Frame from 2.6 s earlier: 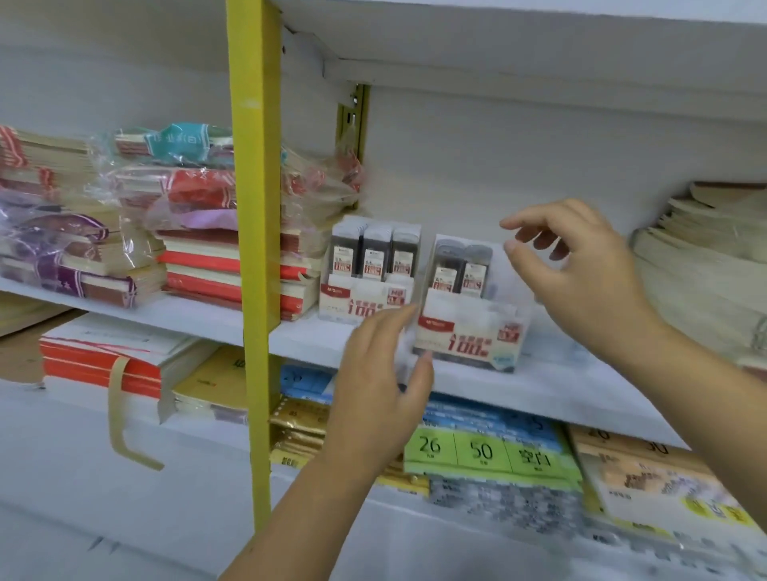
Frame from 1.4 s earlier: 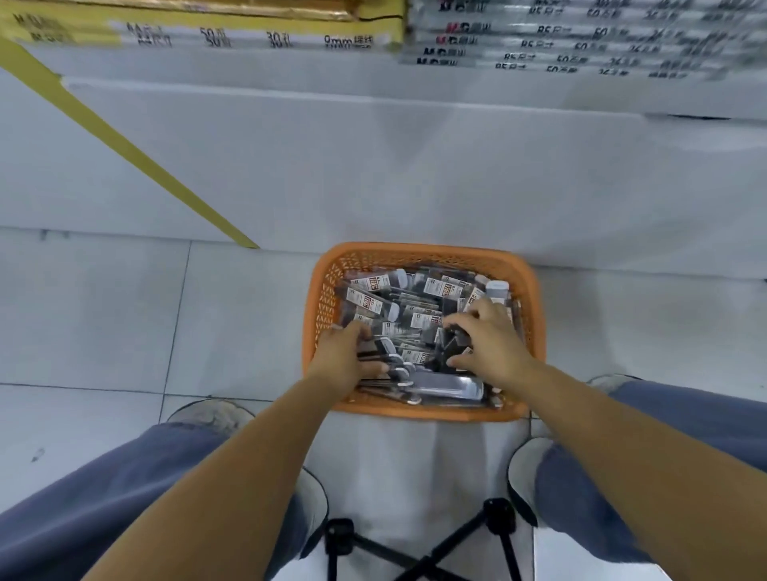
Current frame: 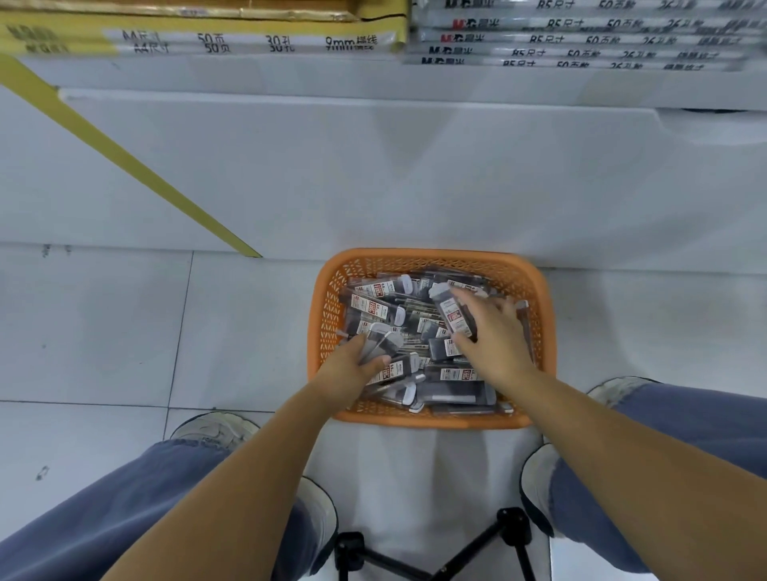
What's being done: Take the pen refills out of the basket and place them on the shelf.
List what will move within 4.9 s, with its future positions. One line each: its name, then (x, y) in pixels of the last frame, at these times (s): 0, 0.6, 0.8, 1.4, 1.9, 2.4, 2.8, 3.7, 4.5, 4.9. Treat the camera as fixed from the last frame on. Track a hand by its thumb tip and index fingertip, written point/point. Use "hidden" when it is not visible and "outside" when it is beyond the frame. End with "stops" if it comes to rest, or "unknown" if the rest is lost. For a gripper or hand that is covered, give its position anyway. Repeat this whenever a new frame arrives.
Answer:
bunch of lead refill cases: (374, 349) (368, 333) (369, 324) (318, 161) hidden hidden hidden hidden hidden hidden
clear lead refill case: (454, 315) (445, 319) (450, 320) (464, 132) hidden hidden hidden hidden hidden hidden
left hand: (389, 353)/(376, 346) (382, 328)/(382, 319) (392, 333)/(393, 322) (436, 109)/(425, 105) unknown
right hand: (451, 328)/(453, 285) (443, 332)/(448, 305) (454, 317)/(450, 297) (488, 116)/outside unknown

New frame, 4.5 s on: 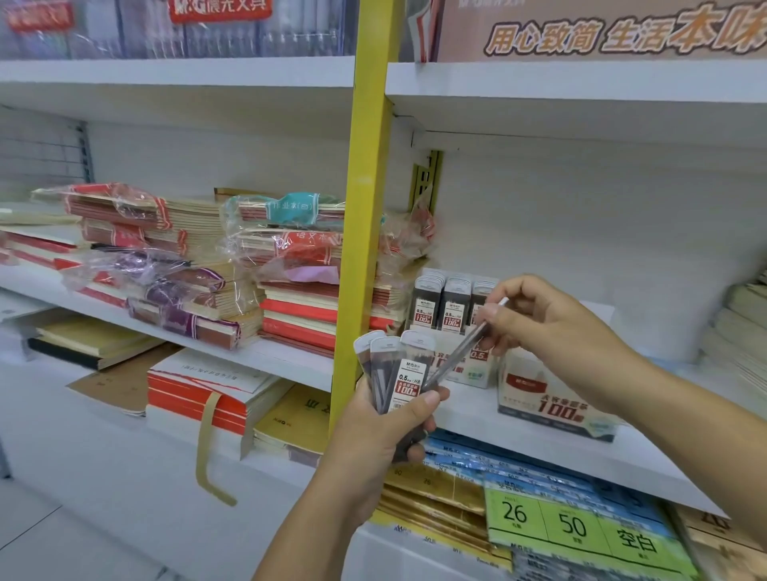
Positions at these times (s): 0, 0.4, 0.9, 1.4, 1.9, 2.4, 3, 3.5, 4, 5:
bunch of lead refill cases: (394, 379) (392, 377) (368, 368) (370, 368) (377, 380) (371, 377) (375, 378) hidden hidden hidden
clear lead refill case: (461, 350) (469, 341) (460, 293) (452, 310) hidden hidden hidden hidden hidden hidden
clear lead refill case: (410, 381) (407, 377) (384, 367) (387, 368) (453, 303) (457, 295) (452, 311) stops
clear lead refill case: hidden hidden hidden hidden hidden hidden hidden (418, 380) (471, 348) (478, 304)
clear lead refill case: hidden hidden hidden hidden hidden hidden hidden (397, 366) (408, 379) (409, 369)
left hand: (441, 396)/(433, 382) (427, 384)/(421, 376) (400, 365)/(393, 367) (402, 369)/(395, 371) (405, 368)/(409, 370) (394, 370)/(397, 368) (398, 380)/(403, 369) (437, 383)/(440, 374) (452, 384)/(444, 362) (417, 373)/(422, 364)
right hand: (481, 308)/(479, 306) (487, 333)/(485, 295) (463, 274)/(463, 256) (457, 283)/(450, 269) (479, 270)/(481, 265) (463, 275)/(464, 266) (456, 289)/(455, 278) (432, 354)/(422, 330) (488, 315)/(479, 295) (485, 281)/(477, 268)

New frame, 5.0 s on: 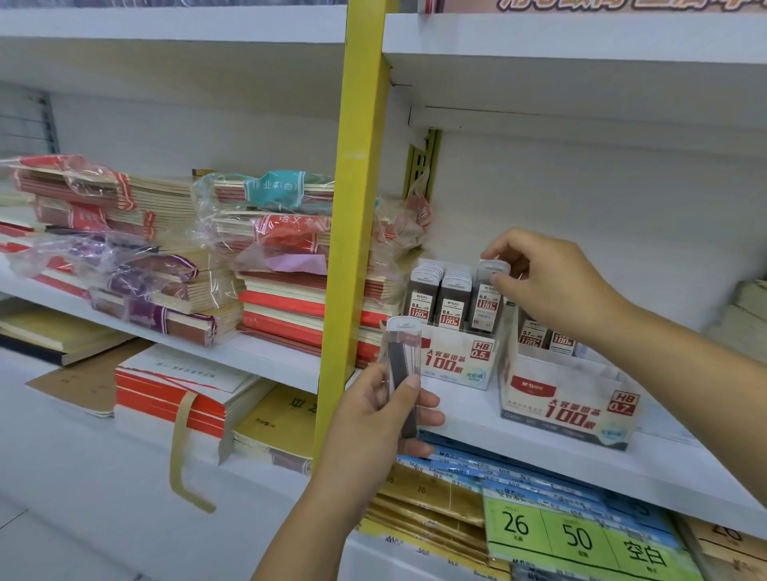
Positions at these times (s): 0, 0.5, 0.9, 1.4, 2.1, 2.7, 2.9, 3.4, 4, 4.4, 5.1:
clear lead refill case: (404, 369) (417, 364) (466, 359) (502, 309) (484, 311) hidden hidden hidden hidden hidden hidden
left hand: (413, 374)/(419, 363) (420, 371)/(437, 357) (466, 374)/(470, 335) (477, 375)/(476, 334) (461, 387)/(443, 323) outside outside outside outside outside outside
right hand: (488, 273)/(480, 258) (491, 270)/(479, 259) (483, 312)/(454, 301) (526, 271)/(523, 254) (491, 276)/(488, 271) outside outside outside outside outside outside

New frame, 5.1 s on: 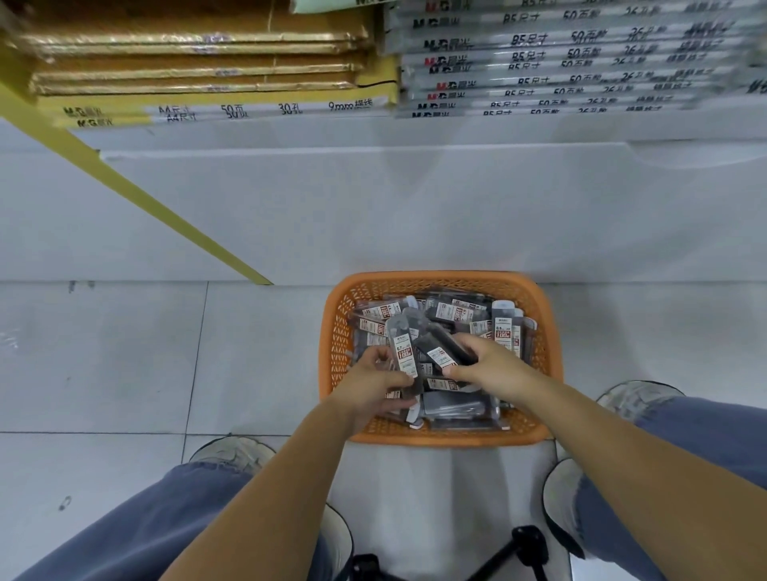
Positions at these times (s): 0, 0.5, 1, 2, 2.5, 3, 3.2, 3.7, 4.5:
bunch of lead refill cases: (404, 351) (399, 347) (408, 329) outside hidden hidden hidden hidden hidden
clear lead refill case: (451, 343) (466, 327) (458, 295) hidden hidden hidden hidden hidden hidden
clear lead refill case: (439, 356) (454, 340) (445, 338) (446, 3) outside hidden hidden hidden hidden
left hand: (415, 385)/(403, 357) (397, 367)/(393, 345) (416, 382)/(428, 321) unknown
right hand: (443, 370)/(439, 343) (460, 351)/(456, 333) (464, 357)/(448, 301) unknown

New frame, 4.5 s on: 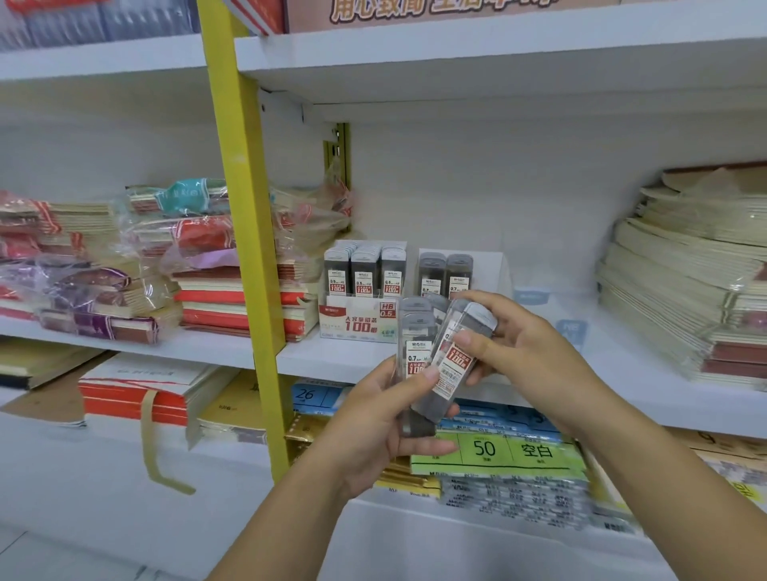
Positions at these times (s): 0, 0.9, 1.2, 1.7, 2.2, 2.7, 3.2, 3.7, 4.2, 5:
bunch of lead refill cases: (417, 357) (300, 320) (273, 321) (280, 322) (282, 321) (284, 322) (293, 329) (346, 328) (357, 330) (378, 329)
clear lead refill case: (453, 359) (394, 234) (379, 258) (389, 247) (390, 277) (387, 273) stops
clear lead refill case: hidden (330, 306) (304, 309) (311, 308) (316, 309) (326, 314) (411, 230) (460, 265) (459, 284) (458, 283)
clear lead refill case: hidden hidden hidden hidden hidden hidden (283, 333) (345, 330) (359, 331) (451, 254)
left hand: (445, 368)/(447, 359) (314, 330)/(326, 316) (284, 329)/(297, 316) (294, 332)/(304, 317) (299, 335)/(307, 319) (305, 335)/(315, 319) (306, 336)/(319, 322) (356, 336)/(364, 325) (368, 340)/(374, 331) (384, 332)/(402, 329)
right hand: (452, 332)/(446, 298) (402, 220)/(403, 195) (377, 241)/(372, 220) (387, 228)/(385, 207) (380, 248)/(381, 246) (331, 282)/(320, 273) (426, 207)/(422, 189) (462, 248)/(452, 226) (458, 265)/(454, 256) (487, 222)/(502, 202)

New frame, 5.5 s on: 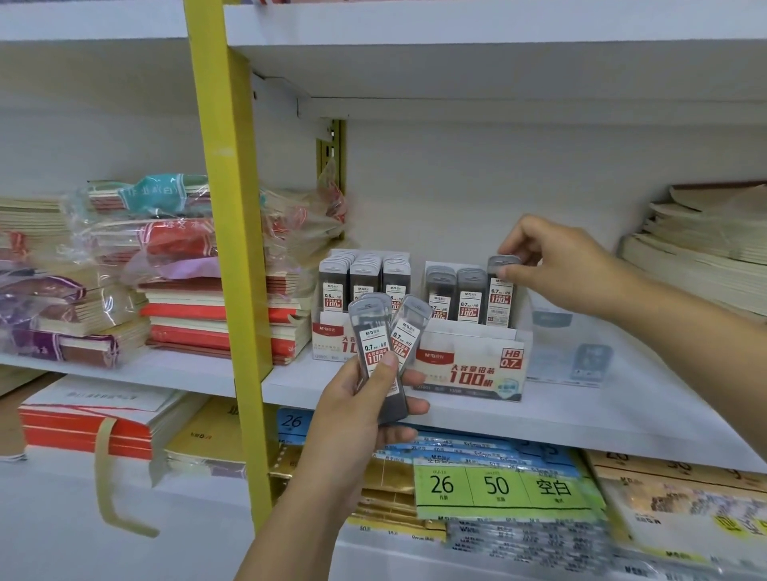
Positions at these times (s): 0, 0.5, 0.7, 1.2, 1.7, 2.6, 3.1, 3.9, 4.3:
bunch of lead refill cases: (385, 347) (399, 350) (403, 351) (401, 348) hidden hidden hidden hidden hidden
clear lead refill case: (376, 352) (393, 354) (407, 355) (421, 346) (477, 275) (501, 303) hidden hidden hidden
clear lead refill case: hidden hidden hidden hidden (412, 338) (404, 336) (447, 313) (502, 299) (500, 306)
clear lead refill case: hidden hidden hidden hidden (384, 331) (373, 330) (396, 342) (388, 340) (404, 342)
left hand: (390, 355)/(400, 346) (409, 361)/(415, 349) (421, 365)/(423, 350) (405, 351)/(420, 343) (396, 344)/(415, 332) (384, 344)/(401, 332) (405, 348)/(423, 340) (388, 345)/(412, 344) (403, 347)/(427, 347)
right hand: (494, 270)/(502, 258) (499, 261)/(494, 246) (451, 292)/(442, 275) (476, 252)/(478, 241) (491, 247)/(505, 222) (501, 268)/(498, 267) (462, 281)/(466, 259) (499, 270)/(496, 255) (493, 272)/(480, 259)

